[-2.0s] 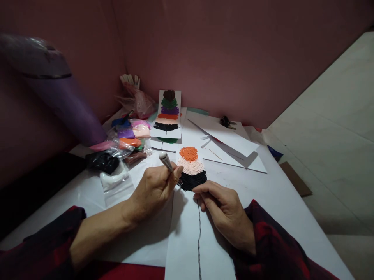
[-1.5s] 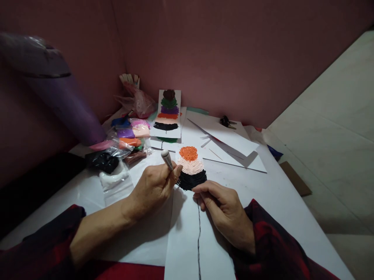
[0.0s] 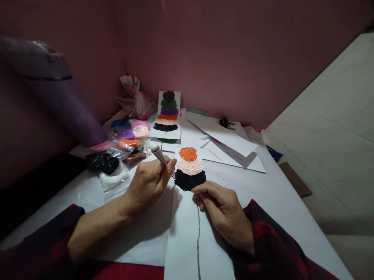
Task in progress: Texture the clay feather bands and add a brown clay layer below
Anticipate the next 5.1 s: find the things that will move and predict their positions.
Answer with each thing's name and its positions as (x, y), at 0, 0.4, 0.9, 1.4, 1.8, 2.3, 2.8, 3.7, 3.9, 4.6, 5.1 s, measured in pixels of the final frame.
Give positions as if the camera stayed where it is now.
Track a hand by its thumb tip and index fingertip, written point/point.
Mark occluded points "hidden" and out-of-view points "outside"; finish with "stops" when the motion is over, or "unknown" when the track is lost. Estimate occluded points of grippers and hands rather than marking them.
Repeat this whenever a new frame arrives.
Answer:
left hand: (174, 162)/(169, 179) (177, 165)/(172, 182) (178, 166)/(174, 182) (177, 165)/(173, 181) (176, 165)/(172, 179) (173, 161)/(171, 175) (177, 166)/(176, 180) (178, 166)/(178, 180) (178, 166)/(178, 179) (176, 164)/(173, 178) (175, 164)/(171, 179)

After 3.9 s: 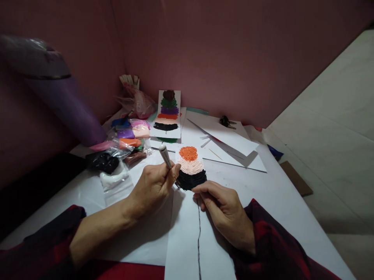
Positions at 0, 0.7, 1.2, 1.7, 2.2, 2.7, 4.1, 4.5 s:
metal fork with striped white handle: (168, 163) (167, 160) (168, 160) (167, 160) (163, 158) (166, 159) (160, 158) (160, 158)
left hand: (179, 166)/(178, 178) (176, 164)/(174, 178) (176, 163)/(172, 178) (176, 163)/(170, 178) (174, 161)/(170, 175) (175, 162)/(171, 177) (174, 160)/(168, 179) (175, 161)/(168, 180)
right hand: (203, 194)/(192, 196) (204, 194)/(193, 196) (203, 195)/(193, 196) (204, 195)/(193, 197) (204, 194)/(193, 196) (204, 195)/(193, 196) (216, 187)/(207, 184) (218, 186)/(210, 181)

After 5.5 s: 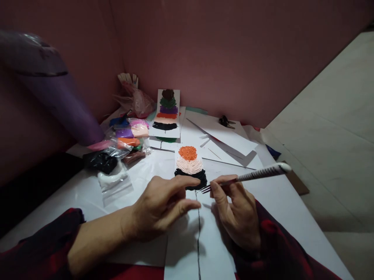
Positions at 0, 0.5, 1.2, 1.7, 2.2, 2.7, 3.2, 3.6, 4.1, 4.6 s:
metal fork with striped white handle: (243, 178) (230, 185) (228, 182) (227, 182) (230, 181) (230, 179) (231, 179) (230, 179) (228, 180) (227, 183)
left hand: (197, 203)/(201, 187) (189, 204)/(182, 218) (185, 205)/(178, 217) (186, 204)/(180, 218) (185, 204)/(181, 217) (185, 204)/(180, 218) stops
right hand: (213, 185)/(210, 189) (204, 186)/(206, 193) (204, 185)/(206, 193) (204, 185)/(206, 192) (205, 184)/(209, 192) (207, 184)/(210, 191) (207, 184)/(212, 190) (207, 184)/(210, 191) (206, 185)/(209, 192) (202, 185)/(205, 193)

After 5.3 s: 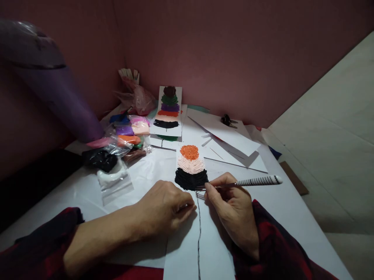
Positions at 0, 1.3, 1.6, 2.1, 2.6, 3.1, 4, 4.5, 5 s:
metal fork with striped white handle: (237, 184) (256, 189) (257, 188) (253, 186) (230, 188) (228, 186) (222, 183) (223, 183) (226, 183)
left hand: (187, 206)/(181, 219) (186, 181)/(191, 189) (186, 181)/(196, 188) (186, 182)/(191, 190) (182, 172)/(178, 184) (182, 177)/(183, 184) (183, 171)/(179, 188) stops
right hand: (206, 184)/(209, 191) (218, 181)/(221, 187) (219, 180)/(222, 185) (217, 180)/(220, 186) (202, 191)/(205, 199) (200, 189)/(202, 196) (198, 187)/(201, 194) stops

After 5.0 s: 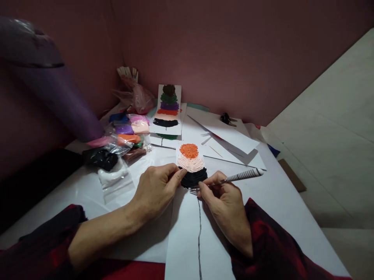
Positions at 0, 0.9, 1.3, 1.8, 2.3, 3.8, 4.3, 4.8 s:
metal fork with striped white handle: (226, 180) (233, 177) (231, 177) (228, 178) (226, 179) (241, 169) (245, 169) (250, 170)
left hand: (183, 169)/(179, 185) (195, 206)/(196, 218) (191, 209)/(194, 222) (193, 210)/(192, 222) (192, 207)/(190, 219) (214, 252)/(201, 233) (222, 262)/(230, 238) (229, 250)/(233, 226)
right hand: (200, 183)/(203, 190) (206, 181)/(213, 188) (205, 181)/(210, 188) (202, 181)/(207, 188) (201, 183)/(205, 190) (215, 171)/(221, 175) (221, 168)/(222, 168) (225, 163)/(223, 167)

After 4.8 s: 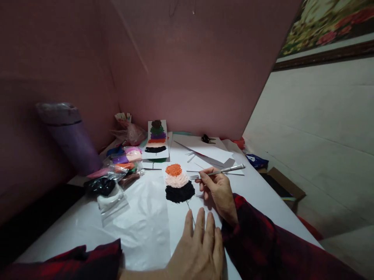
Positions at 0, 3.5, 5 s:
right hand: (200, 170)/(202, 175) (200, 165)/(201, 171) (197, 182)/(200, 183)

